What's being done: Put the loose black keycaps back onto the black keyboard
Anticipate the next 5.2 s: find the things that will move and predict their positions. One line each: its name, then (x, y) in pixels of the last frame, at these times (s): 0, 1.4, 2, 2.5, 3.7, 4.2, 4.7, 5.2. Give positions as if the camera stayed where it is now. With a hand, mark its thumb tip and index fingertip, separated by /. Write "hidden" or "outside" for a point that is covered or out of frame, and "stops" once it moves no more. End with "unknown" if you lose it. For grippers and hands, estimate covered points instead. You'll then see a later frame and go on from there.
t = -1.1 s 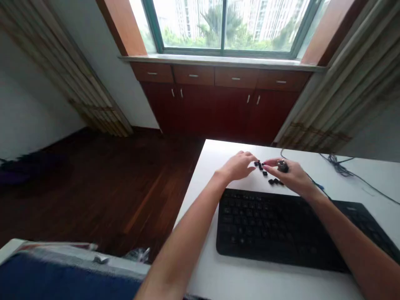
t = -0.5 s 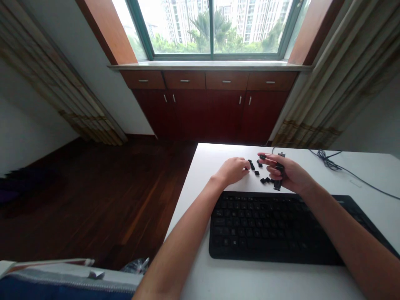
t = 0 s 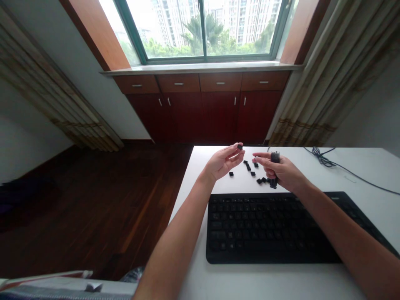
dark handheld keycap tool: (275, 163) (289, 191) (279, 205) (282, 205) (304, 181) (294, 167) (300, 162) (264, 170)
black keycap: (240, 147) (263, 196) (260, 199) (261, 200) hidden hidden hidden hidden
left hand: (236, 145)/(242, 146) (263, 200)/(262, 200) (254, 201)/(260, 201) (253, 201)/(260, 202) (249, 193)/(254, 184) (234, 182)/(238, 176) (236, 184)/(239, 179) (238, 172)/(242, 168)
right hand: (257, 159)/(252, 155) (275, 195)/(270, 190) (278, 203)/(265, 202) (281, 202)/(268, 203) (280, 176)/(294, 195) (263, 169)/(280, 190) (278, 159)/(291, 173) (256, 172)/(257, 172)

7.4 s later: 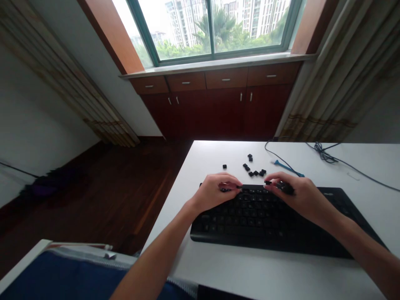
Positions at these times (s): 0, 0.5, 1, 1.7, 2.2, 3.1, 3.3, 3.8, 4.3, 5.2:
dark handheld keycap tool: (285, 187) (287, 195) (291, 198) (294, 207) (295, 207) (298, 204) (297, 204) (298, 204) (289, 218) (267, 167)
black keycap: (239, 187) (242, 191) (246, 193) (247, 192) (248, 192) (249, 192) (249, 192) (252, 190) (237, 186) (213, 179)
black keycap: (267, 182) (267, 190) (269, 194) (272, 197) (274, 195) hidden hidden hidden hidden hidden
left hand: (239, 192)/(242, 187) (242, 193)/(245, 193) (247, 194)/(251, 194) (247, 192)/(250, 192) (248, 193)/(251, 193) (248, 193)/(252, 193) (248, 193)/(253, 194) (250, 195)/(254, 189) (267, 220)/(277, 213) (215, 184)/(215, 177)
right hand: (268, 188)/(265, 183) (272, 194)/(267, 190) (278, 199)/(272, 194) (284, 205)/(274, 199) (282, 203)/(274, 194) (285, 201)/(277, 190) (283, 202)/(278, 192) (281, 204)/(278, 194) (270, 220)/(271, 217) (240, 162)/(257, 180)

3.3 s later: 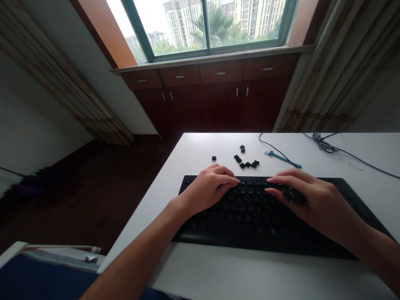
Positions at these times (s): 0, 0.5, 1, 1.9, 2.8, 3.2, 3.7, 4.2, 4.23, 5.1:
dark handheld keycap tool: (292, 196) (293, 195) (281, 211) (254, 149) (218, 180) (217, 184) (216, 182) (197, 161) (199, 156) (268, 151)
black keycap: (238, 183) (240, 181) (224, 177) (198, 170) (199, 182) (201, 185) (200, 185) hidden hidden hidden
left hand: (236, 184)/(242, 186) (238, 186)/(243, 180) (254, 214)/(267, 204) (199, 175)/(200, 168) (191, 176)/(195, 163) (193, 176)/(199, 173) (192, 177)/(198, 175) (184, 167)/(190, 163) (185, 168)/(190, 163) (215, 159)/(221, 155)
right hand: (275, 194)/(270, 182) (273, 196)/(270, 185) (259, 214)/(260, 211) (223, 146)/(244, 167) (206, 182)/(204, 179) (206, 185)/(207, 185) (205, 186)/(206, 187) (176, 154)/(195, 173) (177, 151)/(196, 170) (262, 166)/(260, 157)

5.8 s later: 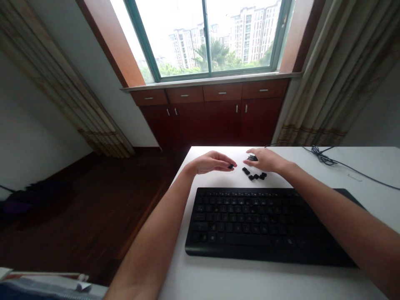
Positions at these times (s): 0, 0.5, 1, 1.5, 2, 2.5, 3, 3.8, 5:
dark handheld keycap tool: (252, 157) (259, 164) (257, 167) (261, 161) (260, 155) (216, 193) (269, 152) (257, 162) (252, 166)
black keycap: (231, 166) (236, 167) (226, 204) (218, 208) (219, 209) hidden hidden hidden hidden
black keycap: (244, 169) (244, 169) (244, 169) (244, 169) (244, 169) (244, 169) (244, 169) (239, 172) (227, 166)
black keycap: (247, 172) (247, 172) (247, 172) (247, 172) (247, 172) (247, 172) (247, 172) (243, 174) (225, 171)
left hand: (231, 167)/(236, 165) (236, 173)/(242, 167) (227, 212)/(229, 202) (217, 213)/(223, 209) (217, 216)/(224, 214) (199, 200)/(203, 196) (223, 186)/(226, 177) (240, 175)/(246, 175) (224, 167)/(227, 168)
right hand: (244, 162)/(247, 154) (253, 168)/(251, 166) (251, 170)/(251, 159) (253, 164)/(254, 155) (243, 155)/(255, 166) (196, 185)/(216, 205) (259, 159)/(265, 160) (252, 168)/(255, 165) (247, 171)/(248, 168)

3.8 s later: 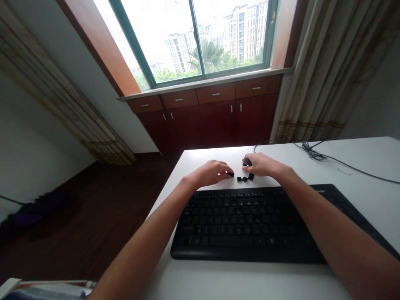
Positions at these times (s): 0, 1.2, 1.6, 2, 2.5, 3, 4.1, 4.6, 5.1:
dark handheld keycap tool: (248, 162) (242, 167) (228, 167) (227, 161) (263, 191) (261, 214) (260, 220) (260, 219) (272, 191)
black keycap: (229, 173) (214, 169) (214, 171) (215, 166) (245, 193) (242, 211) stops
black keycap: (232, 175) (212, 174) (211, 176) (210, 173) (208, 171) hidden hidden hidden hidden
left hand: (229, 177)/(236, 176) (210, 171)/(215, 171) (211, 173)/(216, 173) (208, 170)/(213, 168) (207, 168)/(212, 168) (214, 178)/(217, 175) stops
right hand: (243, 169)/(246, 165) (237, 172)/(239, 169) (217, 177)/(213, 170) (214, 171)/(215, 166) (246, 198)/(245, 191) (249, 219)/(241, 205) (253, 217)/(244, 217) (254, 218)/(245, 219) (244, 187)/(262, 209)

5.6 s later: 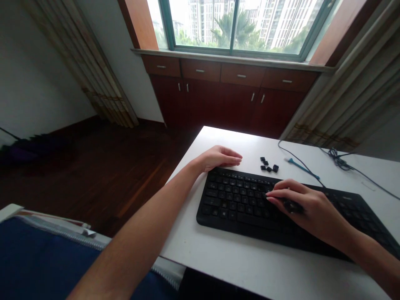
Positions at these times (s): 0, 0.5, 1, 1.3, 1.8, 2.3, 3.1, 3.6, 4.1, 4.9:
dark handheld keycap tool: (292, 206) (291, 213) (293, 214) (314, 198) (310, 176) (297, 177) (294, 202) (290, 206) (292, 205) (290, 178)
left hand: (243, 162)/(242, 159) (243, 162)/(242, 159) (243, 162)/(242, 159) (242, 162)/(242, 158) (240, 150)/(242, 158) stops
right hand: (277, 202)/(268, 197) (285, 206)/(270, 201) (285, 206)/(270, 201) (285, 188)/(290, 196) (275, 167)/(291, 194) (275, 165)/(287, 193) (276, 202)/(270, 193) (278, 203)/(265, 196) (278, 203)/(266, 197) (267, 165)/(280, 193)

